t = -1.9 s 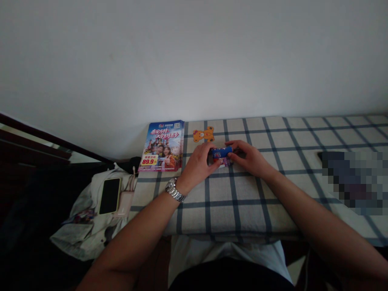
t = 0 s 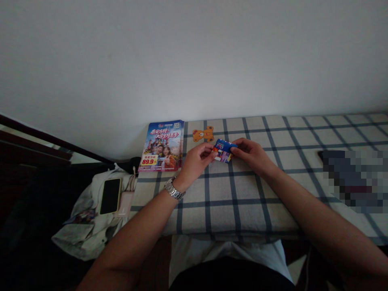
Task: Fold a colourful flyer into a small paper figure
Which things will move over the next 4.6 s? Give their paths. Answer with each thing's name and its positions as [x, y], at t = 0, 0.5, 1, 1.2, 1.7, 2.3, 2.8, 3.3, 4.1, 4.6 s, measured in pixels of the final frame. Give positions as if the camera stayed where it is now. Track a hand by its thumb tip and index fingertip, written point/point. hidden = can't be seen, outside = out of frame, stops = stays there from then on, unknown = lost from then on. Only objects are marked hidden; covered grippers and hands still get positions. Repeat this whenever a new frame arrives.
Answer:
folded colourful flyer: [223, 151] [224, 149] [224, 150] [224, 150] [224, 159] [226, 159] [224, 161] [225, 159] [222, 151] [219, 152]

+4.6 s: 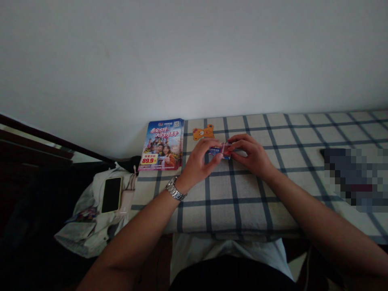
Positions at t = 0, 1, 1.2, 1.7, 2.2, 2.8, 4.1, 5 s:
folded colourful flyer: [219, 150] [223, 153] [223, 154] [221, 158] [221, 156] [222, 156] [231, 162] [231, 163]

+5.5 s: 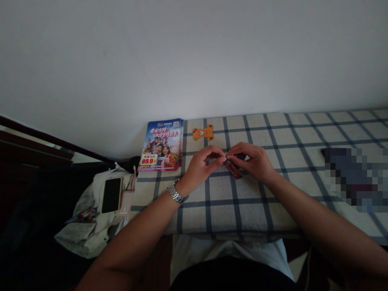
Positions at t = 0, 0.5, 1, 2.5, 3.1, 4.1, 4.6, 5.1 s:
folded colourful flyer: [233, 164] [228, 156] [224, 154] [225, 154] [224, 153] [224, 156] stops
left hand: [227, 159]/[225, 158] [220, 150]/[216, 151] [217, 148]/[213, 149] [217, 148]/[215, 149] [218, 150]/[214, 150] [220, 151]/[219, 146] [219, 150]/[221, 151] [216, 146]/[214, 150]
right hand: [228, 159]/[227, 159] [235, 148]/[228, 138] [230, 151]/[228, 150] [232, 149]/[228, 149] [230, 151]/[226, 150] [232, 149]/[229, 151] [230, 151]/[229, 154] [229, 151]/[230, 154]

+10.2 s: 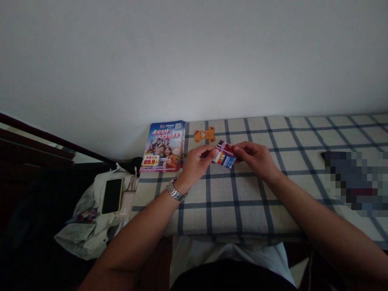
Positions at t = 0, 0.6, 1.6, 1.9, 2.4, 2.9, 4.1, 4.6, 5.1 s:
folded colourful flyer: [225, 154] [227, 150] [223, 150] [222, 154] [225, 164] [226, 157] [227, 153] [227, 153] [230, 150]
left hand: [220, 151]/[219, 156] [219, 150]/[220, 155] [216, 147]/[217, 151] [215, 147]/[217, 145] [223, 156]/[225, 154] [221, 153]/[220, 154] [223, 155]/[222, 157] [223, 155]/[221, 157] [224, 156]/[222, 163]
right hand: [234, 149]/[230, 151] [237, 146]/[234, 148] [234, 149]/[231, 149] [230, 154]/[229, 155] [229, 157]/[227, 159] [233, 150]/[230, 151] [235, 146]/[233, 148] [235, 147]/[233, 148] [238, 143]/[236, 145]

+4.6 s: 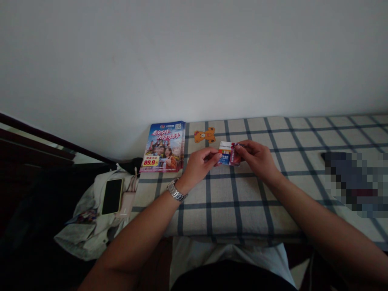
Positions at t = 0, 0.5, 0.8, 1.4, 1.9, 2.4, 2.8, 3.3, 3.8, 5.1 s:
folded colourful flyer: [227, 154] [230, 150] [229, 150] [228, 151] [224, 150] [220, 150] [218, 154] [217, 155] stops
left hand: [223, 155]/[222, 158] [224, 157]/[223, 163] [222, 155]/[220, 164] [222, 157]/[218, 164] [217, 151]/[216, 145] [217, 155]/[218, 144] [215, 156]/[218, 144] [215, 157]/[218, 151] [219, 161]/[217, 155] [219, 163]/[218, 154]
right hand: [235, 147]/[233, 148] [238, 144]/[236, 146] [237, 144]/[236, 146] [236, 146]/[234, 147] [232, 152]/[231, 152] [232, 151]/[230, 147] [232, 156]/[228, 150] [228, 161]/[219, 156] stops

